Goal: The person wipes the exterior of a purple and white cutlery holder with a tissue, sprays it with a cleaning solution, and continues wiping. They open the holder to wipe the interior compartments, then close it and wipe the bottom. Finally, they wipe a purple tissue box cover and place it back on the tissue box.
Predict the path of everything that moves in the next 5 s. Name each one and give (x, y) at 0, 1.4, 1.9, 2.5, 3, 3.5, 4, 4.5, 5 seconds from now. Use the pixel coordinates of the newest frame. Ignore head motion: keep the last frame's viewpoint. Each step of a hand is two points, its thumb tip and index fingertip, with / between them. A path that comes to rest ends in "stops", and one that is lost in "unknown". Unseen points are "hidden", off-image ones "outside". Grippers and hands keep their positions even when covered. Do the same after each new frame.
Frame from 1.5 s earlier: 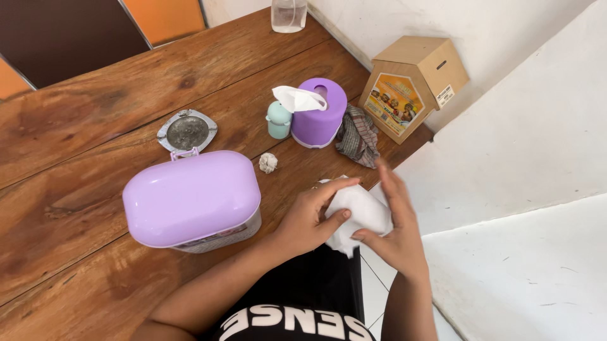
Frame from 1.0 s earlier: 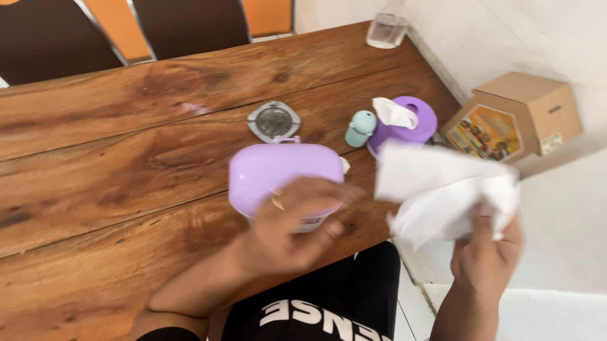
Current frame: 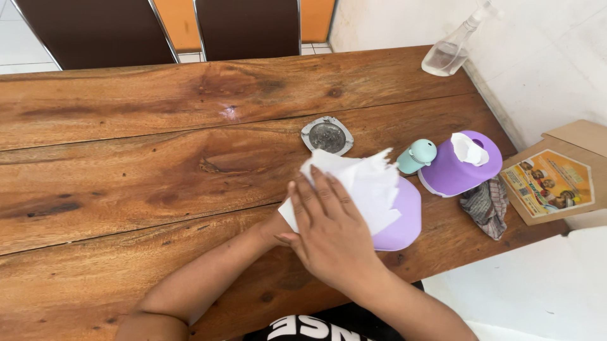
purple and white cutlery holder: (379, 216) (380, 213) (354, 210) (327, 209) (319, 205) (333, 196) (347, 195) stops
white wiping tissue: (351, 189) (358, 192) (413, 191) (575, 138) (474, 68) (463, 55) (582, 38) (516, 152) (461, 246)
clear spray bottle: (453, 47) (453, 47) (453, 47) (453, 47) (454, 48) (455, 43) (525, 44) (467, 248) (411, 238)
left hand: (321, 228)/(333, 185) (330, 242)/(333, 188) (337, 253)/(327, 174) (311, 257)/(285, 180) (323, 214)/(285, 168) (327, 238)/(285, 172) (339, 242)/(279, 187) (431, 302)/(430, 247) (380, 246)/(401, 227)
right hand: (283, 232)/(299, 180) (297, 221)/(312, 182) (413, 223)/(411, 187) outside (457, 22)/(469, 19) (461, 5)/outside outside (464, 224)/(452, 186) (488, 237)/(445, 188)

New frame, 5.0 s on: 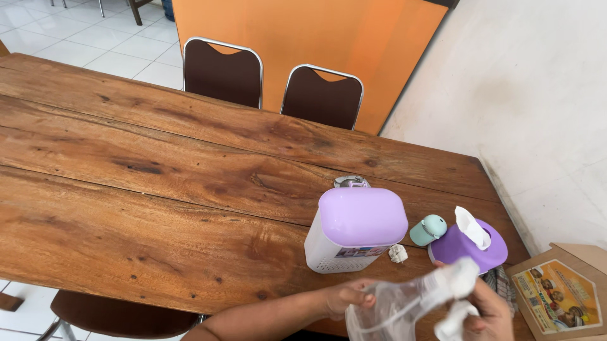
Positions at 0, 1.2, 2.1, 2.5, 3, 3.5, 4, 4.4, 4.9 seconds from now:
purple and white cutlery holder: (358, 228) (358, 228) (386, 251) (390, 259) (378, 250) (355, 229) stops
white wiping tissue: (455, 322) hidden outside outside outside (463, 311) (452, 312) outside (380, 328)
clear spray bottle: (408, 303) (460, 326) outside outside outside (463, 294) (454, 287) (463, 282) (463, 282)
left hand: (376, 299)/(401, 295) (344, 277)/(340, 253) (369, 294)/(358, 217) (373, 302)/(366, 225) (361, 295)/(352, 217) (350, 269)/(324, 199) (348, 271)/(320, 196) (366, 308)/(358, 281) (378, 312)/(379, 305)
right hand: (482, 315)/(450, 264) (489, 315)/(462, 294) (448, 319)/(435, 307) (433, 334)/(437, 339) (500, 322)/(479, 317) (493, 264)/(471, 266) (460, 269)/(480, 259) (486, 325)/(489, 327) (370, 326)/(394, 319)

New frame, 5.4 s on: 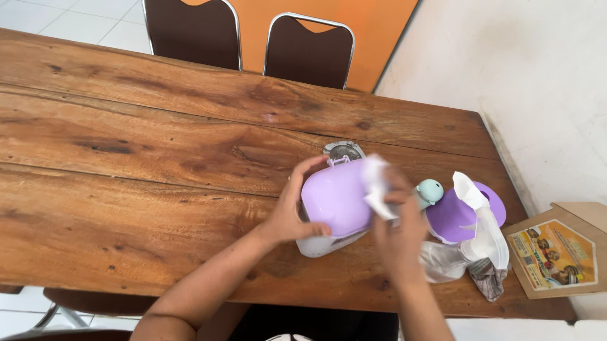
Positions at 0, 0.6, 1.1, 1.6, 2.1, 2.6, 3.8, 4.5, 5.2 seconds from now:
purple and white cutlery holder: (340, 205) (346, 205) (341, 204) (343, 204) (347, 203) (348, 202) (354, 196) (357, 197) (343, 204)
white wiping tissue: (377, 187) (352, 191) (355, 180) (340, 179) (347, 188) (372, 181) (322, 191) (328, 188) (353, 187)
left hand: (334, 234)/(322, 157) (336, 246)/(323, 171) (336, 247)/(322, 175) (336, 246)/(320, 174) (339, 244)/(325, 172) (348, 246)/(332, 170) (337, 234)/(339, 193) (339, 232)/(319, 168) (342, 250)/(323, 179)
right hand: (374, 197)/(387, 193) (321, 227)/(334, 172) (327, 205)/(351, 154) (321, 192)/(329, 157) (320, 213)/(343, 162) (371, 190)/(376, 153) (287, 231)/(300, 181) (307, 224)/(314, 179) (343, 200)/(338, 162)

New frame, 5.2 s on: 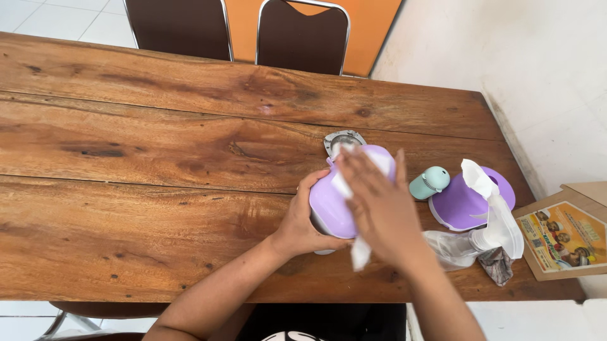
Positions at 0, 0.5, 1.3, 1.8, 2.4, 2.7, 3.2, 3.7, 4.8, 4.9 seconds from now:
purple and white cutlery holder: (347, 197) (359, 189) (342, 194) (342, 195) (348, 189) (344, 191) (346, 190) (356, 195) (348, 197) (349, 198)
white wiping tissue: (358, 180) (339, 181) (377, 173) (354, 183) (344, 194) (386, 187) (381, 194) (404, 229) (381, 201) (377, 206)
left hand: (348, 244)/(325, 173) (348, 233)/(321, 167) (344, 246)/(317, 173) (342, 243)/(316, 171) (342, 243)/(315, 167) (349, 238)/(317, 166) (350, 235)/(315, 167) (339, 188)/(339, 144) (367, 175)/(385, 147) (366, 173)/(383, 147)
right hand: (348, 194)/(341, 155) (316, 225)/(314, 183) (376, 182)/(372, 145) (339, 211)/(337, 170) (325, 228)/(334, 181) (377, 217)/(396, 169) (368, 220)/(378, 187) (431, 226)/(427, 206) (376, 213)/(400, 174) (368, 223)/(393, 183)

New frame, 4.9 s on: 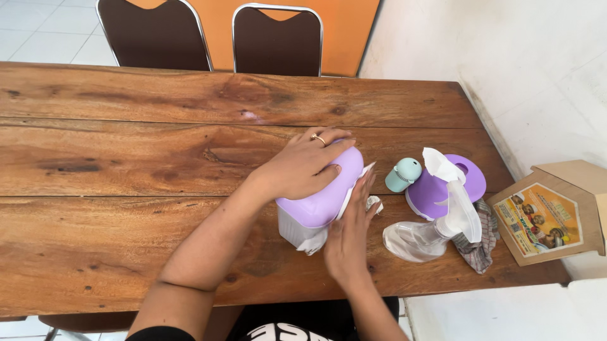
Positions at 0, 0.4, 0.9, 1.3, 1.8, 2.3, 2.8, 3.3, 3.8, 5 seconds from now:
purple and white cutlery holder: (318, 195) (315, 193) (314, 188) (318, 188) (334, 189) (333, 183) (323, 191) (321, 195) (327, 190) (330, 195)
white wiping tissue: (345, 201) (344, 182) (338, 184) (332, 153) (311, 175) (305, 197) (345, 162) (326, 168) (315, 173) (320, 227)
left hand: (335, 169)/(351, 142) (333, 168)/(352, 143) (297, 120)/(311, 101) (304, 131)/(340, 138) (307, 137)/(344, 143) (304, 134)/(345, 141) (311, 159)/(335, 144) (312, 159)/(338, 160) (308, 151)/(338, 151) (372, 182)/(377, 158)
right hand: (336, 218)/(362, 177) (329, 195)/(356, 152) (321, 209)/(339, 160) (289, 224)/(318, 144) (289, 214)/(291, 171) (292, 218)/(284, 207) (357, 159)/(344, 126) (320, 201)/(310, 158) (290, 211)/(300, 161) (299, 254)/(294, 227)

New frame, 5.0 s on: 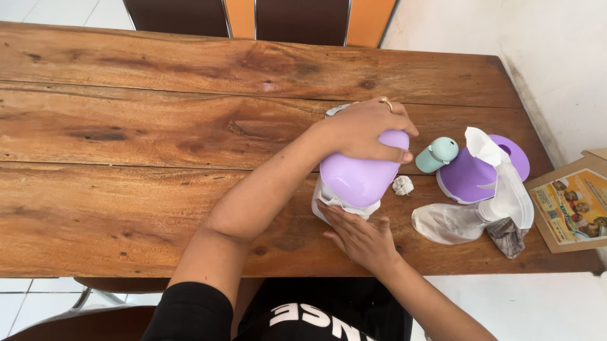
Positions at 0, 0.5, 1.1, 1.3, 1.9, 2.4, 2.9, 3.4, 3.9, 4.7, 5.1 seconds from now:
purple and white cutlery holder: (358, 172) (363, 177) (364, 177) (360, 178) (356, 177) (360, 176) (363, 179) (366, 180) (365, 179) (355, 185) (351, 185)
white wiping tissue: (345, 205) (356, 211) (384, 235) (389, 254) (383, 245) (341, 253) (353, 221) (340, 221) (340, 221) (425, 212) (386, 198)
left hand: (407, 160)/(412, 136) (412, 156)/(411, 132) (415, 149)/(409, 130) (412, 148)/(406, 130) (407, 147)/(404, 129) (412, 145)/(406, 128) (415, 150)/(406, 128) (418, 150)/(409, 128) (415, 149)/(405, 125) (405, 167)/(414, 147) (397, 174)/(412, 151)
right hand: (322, 231)/(319, 204) (330, 233)/(329, 205) (391, 237)/(386, 222) (406, 243)/(403, 224) (391, 236)/(391, 217) (346, 277)/(333, 260) (332, 235)/(329, 208) (329, 258)/(330, 218) (325, 261)/(324, 218) (419, 231)/(440, 205) (359, 224)/(397, 180)

